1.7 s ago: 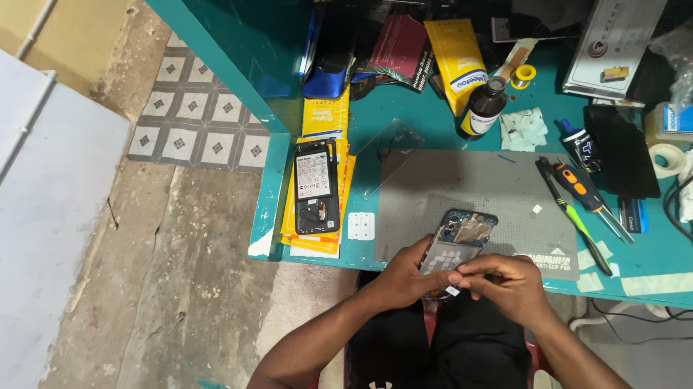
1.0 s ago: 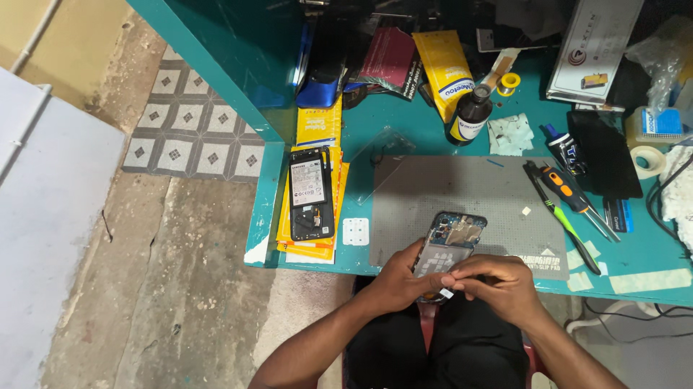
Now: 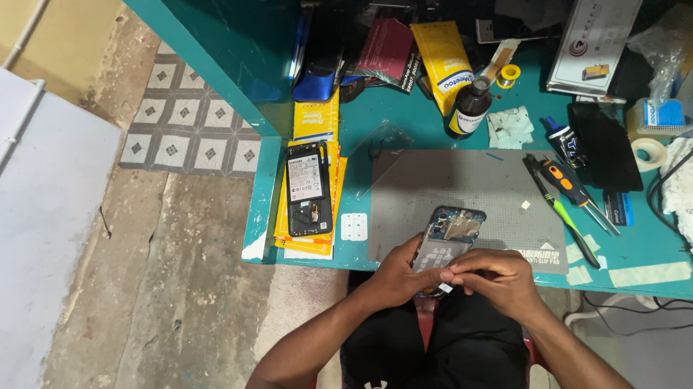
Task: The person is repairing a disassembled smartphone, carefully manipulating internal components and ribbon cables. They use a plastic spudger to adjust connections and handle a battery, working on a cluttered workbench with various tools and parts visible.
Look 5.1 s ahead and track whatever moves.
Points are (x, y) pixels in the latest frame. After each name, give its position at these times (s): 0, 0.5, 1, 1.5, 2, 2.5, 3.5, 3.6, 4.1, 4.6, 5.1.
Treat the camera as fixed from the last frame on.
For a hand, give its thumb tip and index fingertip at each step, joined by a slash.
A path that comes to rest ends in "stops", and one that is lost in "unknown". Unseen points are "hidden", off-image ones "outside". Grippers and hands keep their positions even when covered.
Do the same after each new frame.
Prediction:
left hand: (447, 275)/(447, 244) (448, 273)/(446, 245) (441, 257)/(447, 229) (440, 259)/(447, 228) (440, 259)/(447, 231) (437, 251)/(444, 232) (438, 255)/(441, 228) (437, 255)/(441, 230) (440, 257)/(441, 229) stops
right hand: (456, 278)/(453, 270) (458, 277)/(454, 266) (350, 343)/(371, 335) (304, 385)/(295, 380) (326, 344)/(313, 339) (445, 286)/(450, 255) (438, 304)/(435, 280) stops

